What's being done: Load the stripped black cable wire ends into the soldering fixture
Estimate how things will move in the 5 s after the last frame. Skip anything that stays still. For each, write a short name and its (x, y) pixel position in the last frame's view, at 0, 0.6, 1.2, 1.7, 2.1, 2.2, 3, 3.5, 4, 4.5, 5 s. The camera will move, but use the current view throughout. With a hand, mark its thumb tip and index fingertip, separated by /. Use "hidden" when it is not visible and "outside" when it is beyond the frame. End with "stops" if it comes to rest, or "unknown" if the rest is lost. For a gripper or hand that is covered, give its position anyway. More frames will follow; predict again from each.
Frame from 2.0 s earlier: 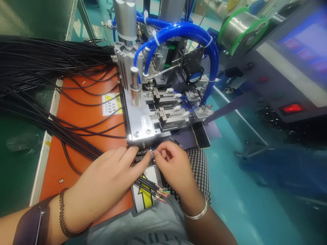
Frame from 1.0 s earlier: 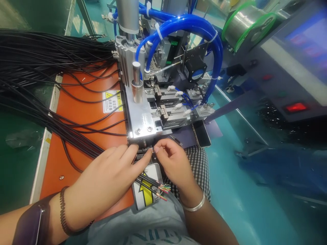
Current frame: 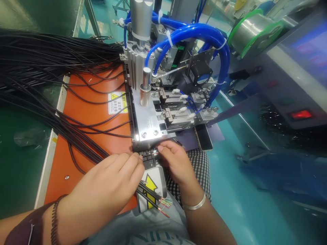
bunch of black cables with stripped ends: (84, 145) (76, 147) (67, 138) (64, 139) (66, 139) (66, 139) (67, 144) (69, 139) (71, 129) (70, 127) (75, 133)
single black cable with stripped end: (146, 154) (144, 154) (105, 118) (105, 118) hidden hidden hidden hidden hidden hidden hidden
single black cable with stripped end: hidden hidden (138, 178) (147, 164) (144, 161) (145, 159) (140, 162) (145, 155) (152, 154) stops
left hand: (129, 173)/(140, 166) (120, 182)/(139, 162) (109, 175)/(134, 156) (118, 175)/(146, 159) (120, 168)/(137, 169) (121, 167)/(138, 168) (126, 174)/(131, 185) (122, 167)/(145, 161) (136, 162)/(151, 155) stops
right hand: (157, 147)/(156, 150) (158, 149)/(160, 152) (145, 185)/(133, 185) (156, 166)/(147, 168) (155, 162)/(151, 162) (159, 161)/(154, 157) (145, 167)/(139, 174) (152, 154)/(146, 160) (159, 155)/(158, 160) (157, 152)/(159, 156) (159, 149)/(158, 152)

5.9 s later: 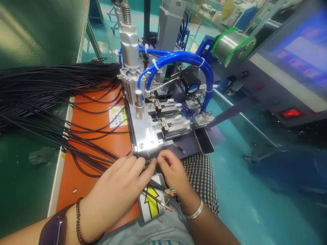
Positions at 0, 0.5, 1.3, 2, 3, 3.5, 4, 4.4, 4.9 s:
bunch of black cables with stripped ends: (87, 152) (90, 154) (88, 156) (72, 157) (66, 151) (72, 154) (70, 158) stops
single black cable with stripped end: (155, 161) (155, 161) (152, 162) (146, 163) (105, 150) (105, 150) (105, 150) hidden hidden
single black cable with stripped end: hidden hidden hidden hidden (144, 185) (151, 182) (144, 179) (146, 178) (146, 174)
left hand: (133, 173)/(153, 162) (135, 172)/(154, 161) (136, 174)/(146, 167) (127, 188)/(139, 177) (122, 176)/(138, 166) (127, 187)/(149, 173) (125, 186)/(139, 181) (128, 188)/(139, 188) (126, 186)/(138, 190)
right hand: (158, 158)/(158, 162) (159, 158)/(158, 162) (157, 157)/(158, 160) (161, 159)/(157, 162) (153, 187)/(142, 183) (148, 180)/(141, 183) (149, 184)/(144, 189) (156, 178)/(152, 188) (153, 175)/(149, 173)

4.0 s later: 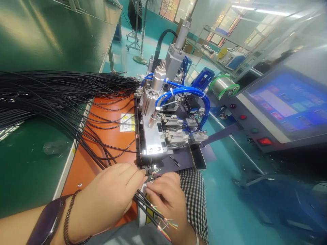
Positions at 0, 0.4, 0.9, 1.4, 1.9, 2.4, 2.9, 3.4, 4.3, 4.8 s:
bunch of black cables with stripped ends: (89, 151) (91, 151) (91, 151) (94, 144) (98, 147) (97, 147) (99, 148) (99, 149) (91, 152) (89, 153)
single black cable with stripped end: (147, 180) (150, 178) (150, 175) (154, 169) (154, 168) (155, 167) (157, 167) (154, 167) (116, 151) hidden
single black cable with stripped end: hidden hidden hidden hidden hidden hidden hidden hidden (142, 199) (154, 179)
left hand: (130, 184)/(142, 182) (133, 186)/(142, 188) (130, 184)/(140, 190) (137, 173)/(154, 168) (136, 174)/(152, 168) (135, 174)/(154, 168) (136, 174)/(156, 167) (136, 176)/(147, 173) (125, 186)/(138, 170) (133, 184)/(151, 172)
right hand: (151, 185)/(147, 188) (158, 179)/(154, 188) (155, 178)/(152, 175) (157, 169)/(158, 173) (159, 168)/(159, 171) (160, 164)/(158, 166) (158, 163)/(158, 167) (158, 163)/(158, 165) (151, 205)/(139, 211) (162, 181)/(156, 182)

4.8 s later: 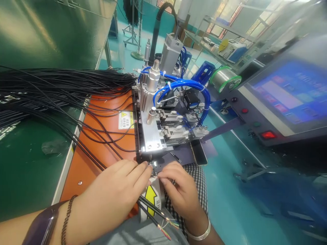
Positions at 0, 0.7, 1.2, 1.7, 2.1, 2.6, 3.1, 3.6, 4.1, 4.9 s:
bunch of black cables with stripped ends: (87, 151) (88, 150) (90, 151) (88, 151) (90, 154) (91, 150) (91, 150) (96, 144) stops
single black cable with stripped end: (154, 176) (149, 174) (149, 173) (149, 171) (150, 176) (153, 173) (153, 173) (153, 166) stops
left hand: (133, 181)/(151, 169) (134, 185)/(142, 183) (132, 186)/(139, 188) (130, 182)/(139, 187) (136, 183)/(146, 184) (136, 184)/(152, 172) (136, 184)/(151, 170) (138, 169)/(150, 163) (140, 172)/(152, 164) (139, 172)/(154, 164)
right hand: (162, 178)/(156, 179) (157, 174)/(153, 181) (156, 174)/(151, 180) (155, 171)/(151, 171) (152, 174)/(153, 183) (158, 173)/(153, 175) (156, 172)/(152, 175) (157, 169)/(156, 166) (160, 166)/(159, 172) (159, 165)/(160, 167)

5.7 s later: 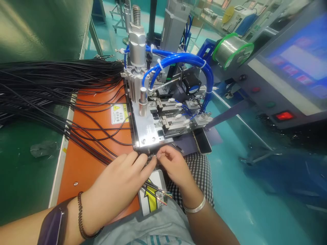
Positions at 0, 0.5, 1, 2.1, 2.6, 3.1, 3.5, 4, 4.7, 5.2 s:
bunch of black cables with stripped ends: (87, 148) (86, 147) (79, 150) (71, 146) (74, 145) (75, 145) (75, 145) (74, 146) (75, 147) (79, 148)
single black cable with stripped end: (155, 157) (152, 158) (145, 159) (110, 137) (110, 137) hidden hidden hidden hidden hidden
left hand: (133, 170)/(154, 158) (133, 170)/(147, 163) (122, 181)/(136, 167) (131, 171)/(139, 171) (130, 173)/(143, 171) (125, 170)/(132, 176) (124, 171)/(130, 178) (122, 175)/(131, 183) (125, 171)/(148, 165) (132, 172)/(147, 167)
right hand: (157, 155)/(158, 157) (157, 154)/(155, 156) (161, 158)/(160, 154) (152, 169)/(146, 166) (149, 173)/(142, 175) (156, 167)/(154, 159) (153, 169)/(149, 169) (148, 167)/(141, 170) (162, 166)/(153, 164) (157, 166)/(152, 170)

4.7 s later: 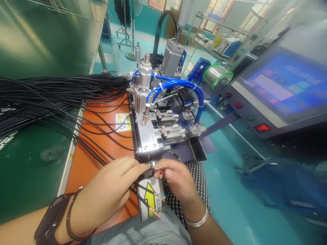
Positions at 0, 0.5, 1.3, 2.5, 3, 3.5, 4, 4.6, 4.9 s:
bunch of black cables with stripped ends: (89, 151) (92, 152) (93, 148) (96, 152) stops
left hand: (129, 174)/(149, 169) (135, 175)/(149, 171) (137, 170)/(150, 164) (138, 174)/(150, 166) (138, 173)/(151, 166) (138, 172)/(151, 165) (135, 173)/(153, 164) (140, 174)/(150, 168) (141, 173)/(149, 169)
right hand: (161, 170)/(153, 168) (157, 170)/(152, 174) (157, 165)/(157, 168) (159, 162)/(157, 162) (159, 161)/(158, 164) (159, 161)/(157, 160) (158, 161)/(157, 164) (157, 161)/(155, 161) (157, 161)/(157, 164)

